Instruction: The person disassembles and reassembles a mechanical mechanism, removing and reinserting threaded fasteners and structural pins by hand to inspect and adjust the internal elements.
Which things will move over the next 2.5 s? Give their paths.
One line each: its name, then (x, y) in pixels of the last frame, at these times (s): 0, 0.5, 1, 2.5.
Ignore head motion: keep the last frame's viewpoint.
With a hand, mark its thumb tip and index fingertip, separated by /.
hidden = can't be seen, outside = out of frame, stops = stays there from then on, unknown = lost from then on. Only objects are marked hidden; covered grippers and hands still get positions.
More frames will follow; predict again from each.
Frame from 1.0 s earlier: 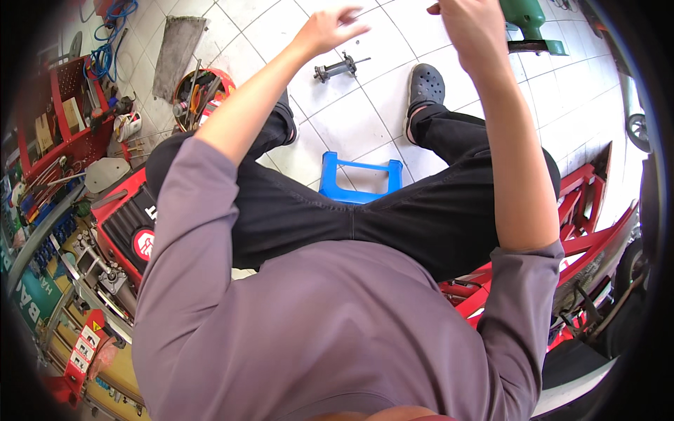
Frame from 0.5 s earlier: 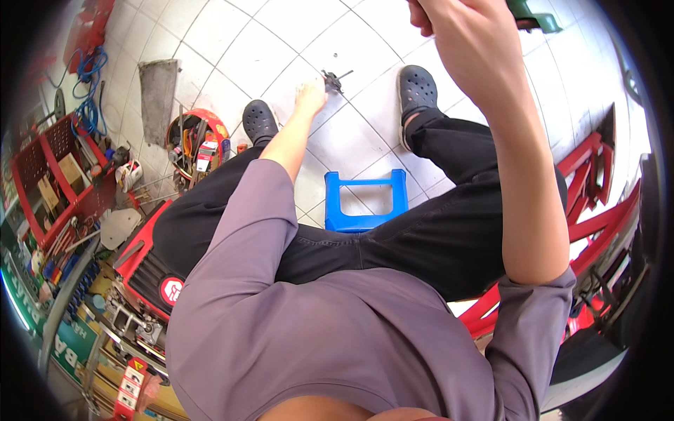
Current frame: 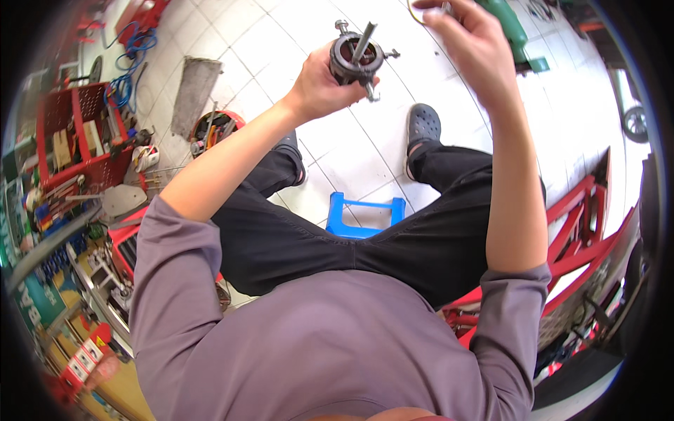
dark metal cylindrical mechanism with central rod and side bolts: (353, 60) (271, 150) (275, 129) (279, 153)
small silver bolt: (447, 8) (375, 106) (380, 100) (397, 133)
left hand: (370, 84)/(368, 66) (325, 150)/(309, 112) (321, 140)/(305, 99) (317, 165)/(312, 120)
right hand: (428, 15)/(418, 6) (341, 127)/(331, 106) (348, 107)/(339, 90) (356, 131)/(349, 112)

